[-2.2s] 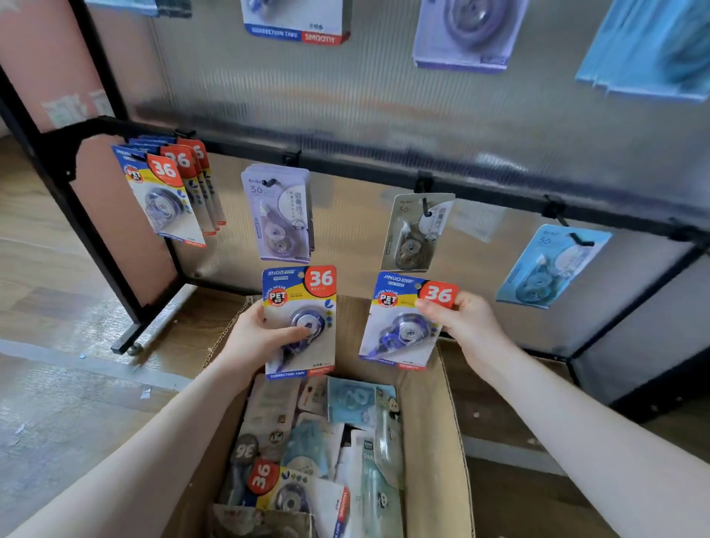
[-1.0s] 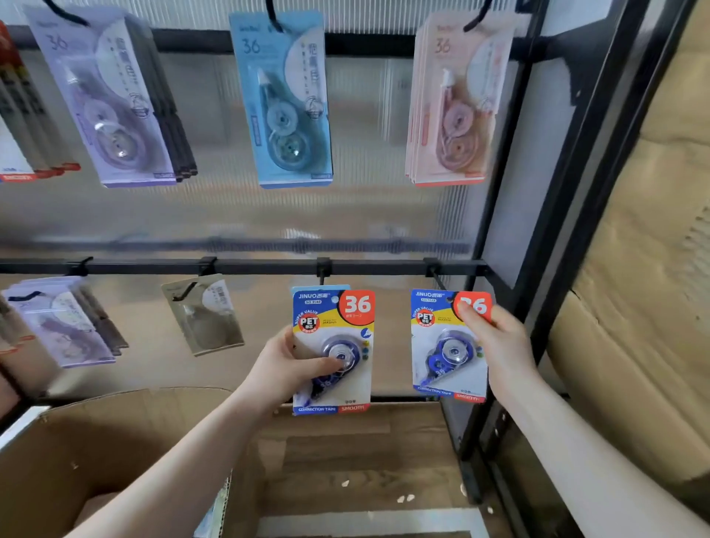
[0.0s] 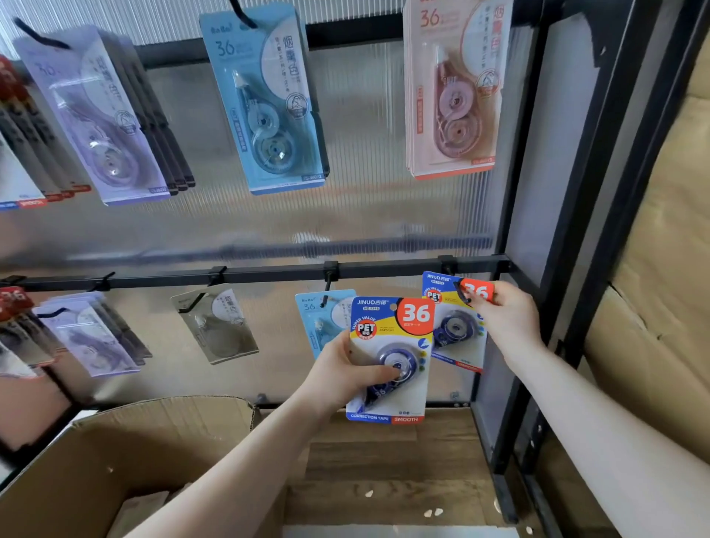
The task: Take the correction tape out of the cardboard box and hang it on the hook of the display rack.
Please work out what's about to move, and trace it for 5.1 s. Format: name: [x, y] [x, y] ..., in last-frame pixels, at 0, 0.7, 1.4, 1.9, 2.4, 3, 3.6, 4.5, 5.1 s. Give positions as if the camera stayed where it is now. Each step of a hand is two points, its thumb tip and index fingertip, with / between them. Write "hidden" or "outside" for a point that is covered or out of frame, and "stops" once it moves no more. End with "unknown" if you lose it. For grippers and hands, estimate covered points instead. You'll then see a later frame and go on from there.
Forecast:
blue-and-red 36 correction tape pack: [457, 323] [456, 293] stops
blue-and-red 36 correction tape pack: [390, 359] [450, 344] [469, 347] [460, 336] [479, 356] [472, 361] [458, 368] [471, 350] [463, 357]
left hand: [397, 373]/[384, 343] [458, 363]/[444, 332] [485, 358]/[469, 338] [476, 349]/[458, 324] [488, 361]/[467, 340] [479, 363]/[433, 305] [472, 372]/[428, 305] [473, 298]/[469, 304] [451, 305]/[449, 297]
right hand: [466, 290]/[469, 295] [525, 355]/[523, 346] [532, 373]/[526, 364] [535, 374]/[530, 363] [537, 379]/[532, 374] [537, 381]/[532, 370] [538, 379]/[531, 363] stops

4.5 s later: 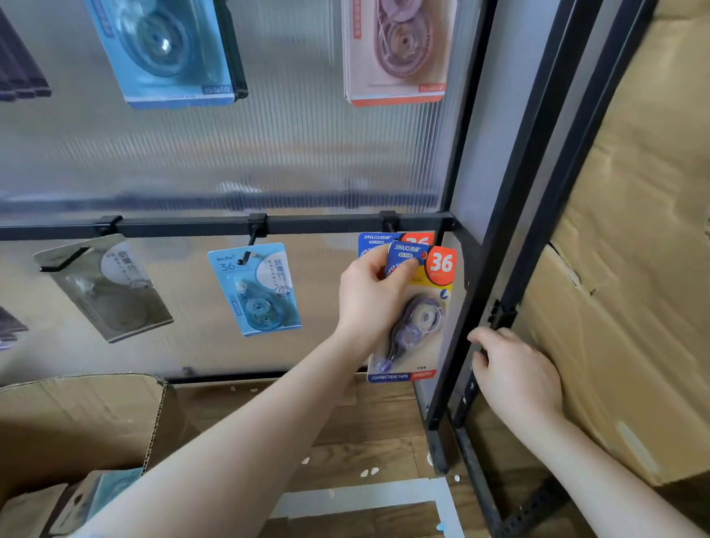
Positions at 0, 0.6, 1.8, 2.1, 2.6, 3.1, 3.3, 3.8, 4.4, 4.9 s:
blue-and-red 36 correction tape pack: [413, 314] [405, 321] [417, 286] stops
blue-and-red 36 correction tape pack: hidden hidden outside outside outside outside outside [50, 518] [40, 531] [16, 500]
left hand: [415, 255]/[411, 263] [391, 264]/[389, 255] [1, 409]/[3, 385] outside unknown
right hand: [477, 340]/[468, 325] [477, 342]/[467, 324] [205, 351]/[208, 335] [88, 407]/[96, 392] [76, 452]/[86, 435] [110, 456]/[121, 438] [124, 457]/[136, 438] [123, 460]/[133, 444] [130, 455]/[138, 437] [129, 459]/[143, 440]

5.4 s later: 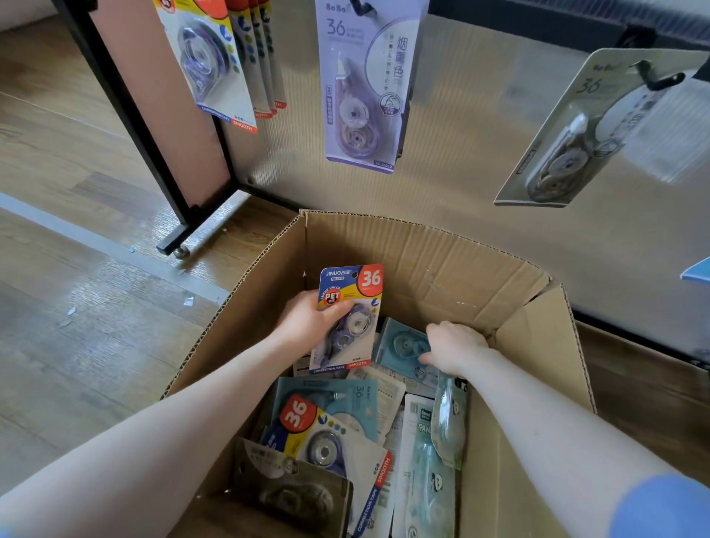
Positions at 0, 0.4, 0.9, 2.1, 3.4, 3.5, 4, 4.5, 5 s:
blue-and-red 36 correction tape pack: [348, 318] [344, 312] [342, 298] [390, 237] [563, 238] [557, 235] [548, 250] [556, 258] [607, 278]
light blue correction tape pack: [405, 349] [403, 354] [402, 361] [513, 308] outside outside outside outside outside
left hand: [352, 300]/[351, 305] [349, 292]/[347, 298] [344, 281]/[342, 283] [404, 215]/[407, 214] outside outside [704, 237]/[709, 230] outside outside
right hand: [418, 349]/[433, 335] [397, 382]/[428, 337] [436, 361]/[432, 342] [539, 273]/[545, 275] outside outside outside outside outside

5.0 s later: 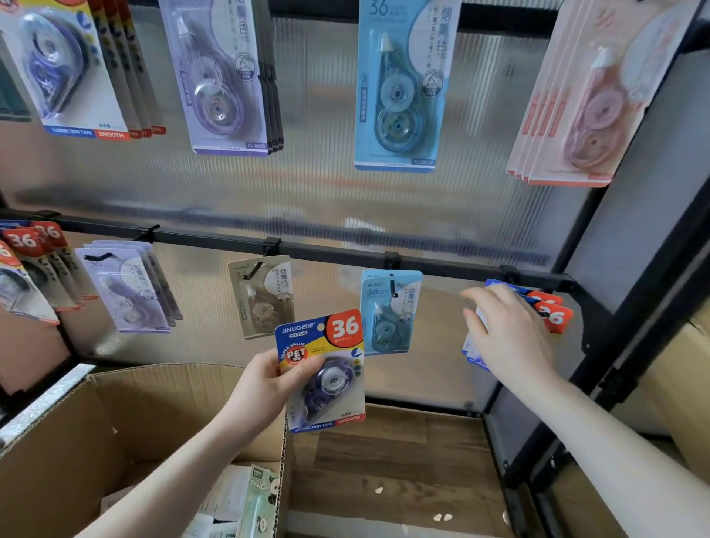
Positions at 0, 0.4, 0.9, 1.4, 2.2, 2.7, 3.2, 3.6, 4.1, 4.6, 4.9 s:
blue-and-red 36 correction tape pack: [322, 372] [408, 371] [504, 369] [506, 364] [500, 345] [506, 340] stops
left hand: [328, 354]/[327, 352] [425, 358]/[424, 357] [524, 344]/[523, 355] [528, 331]/[525, 331] [510, 317]/[516, 288] [467, 328]/[471, 293] [259, 390]/[257, 358] [125, 467]/[121, 432] [121, 497]/[124, 471] outside outside
right hand: [470, 309]/[465, 295] [559, 365]/[551, 347] [604, 397]/[594, 379] [597, 396]/[587, 381] [590, 395]/[580, 374] [548, 381]/[542, 365] [421, 368]/[418, 351] [256, 390]/[257, 376] [213, 427]/[217, 411] [225, 448]/[230, 433] [227, 450]/[231, 435]

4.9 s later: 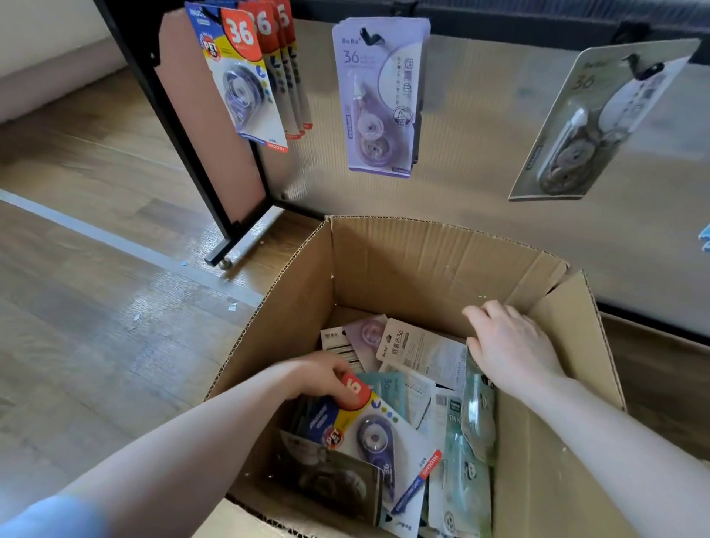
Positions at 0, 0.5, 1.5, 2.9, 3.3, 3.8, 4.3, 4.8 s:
blue-and-red 36 correction tape pack: [375, 444] [382, 417] [354, 299] [372, 277] [505, 222] outside outside outside
light blue correction tape pack: [383, 390] [383, 390] [352, 405] [465, 335] [652, 274] outside outside outside
left hand: [360, 401]/[356, 386] [355, 406]/[356, 382] [350, 270]/[351, 264] [358, 243]/[359, 241] [473, 182]/[472, 175] [662, 146]/[634, 139] outside/[681, 160] outside
right hand: [467, 327]/[465, 312] [474, 329]/[469, 315] [384, 404]/[385, 368] [477, 301]/[480, 302] [709, 215]/outside outside outside outside

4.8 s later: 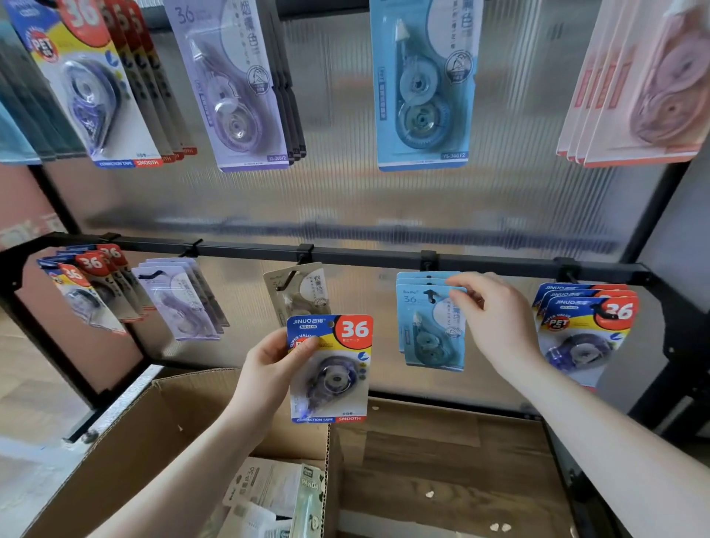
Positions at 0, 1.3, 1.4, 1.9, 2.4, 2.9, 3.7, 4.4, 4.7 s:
blue-and-red 36 correction tape pack: [330, 368] [568, 371] [580, 372] [593, 372] [581, 354] [582, 352] [582, 352] hidden hidden
left hand: [312, 342]/[319, 330] [560, 330]/[558, 330] [571, 330]/[571, 329] [582, 327]/[574, 331] [572, 315]/[566, 312] [544, 321]/[528, 320] [265, 409]/[254, 399] [173, 478]/[168, 466] outside
right hand: [457, 290]/[450, 278] [666, 409]/[670, 380] [671, 415]/[674, 388] [686, 433]/[687, 409] [678, 422]/[675, 393] [669, 418]/[663, 386] [427, 421]/[430, 399] [257, 441]/[263, 423] [254, 453]/[261, 435]

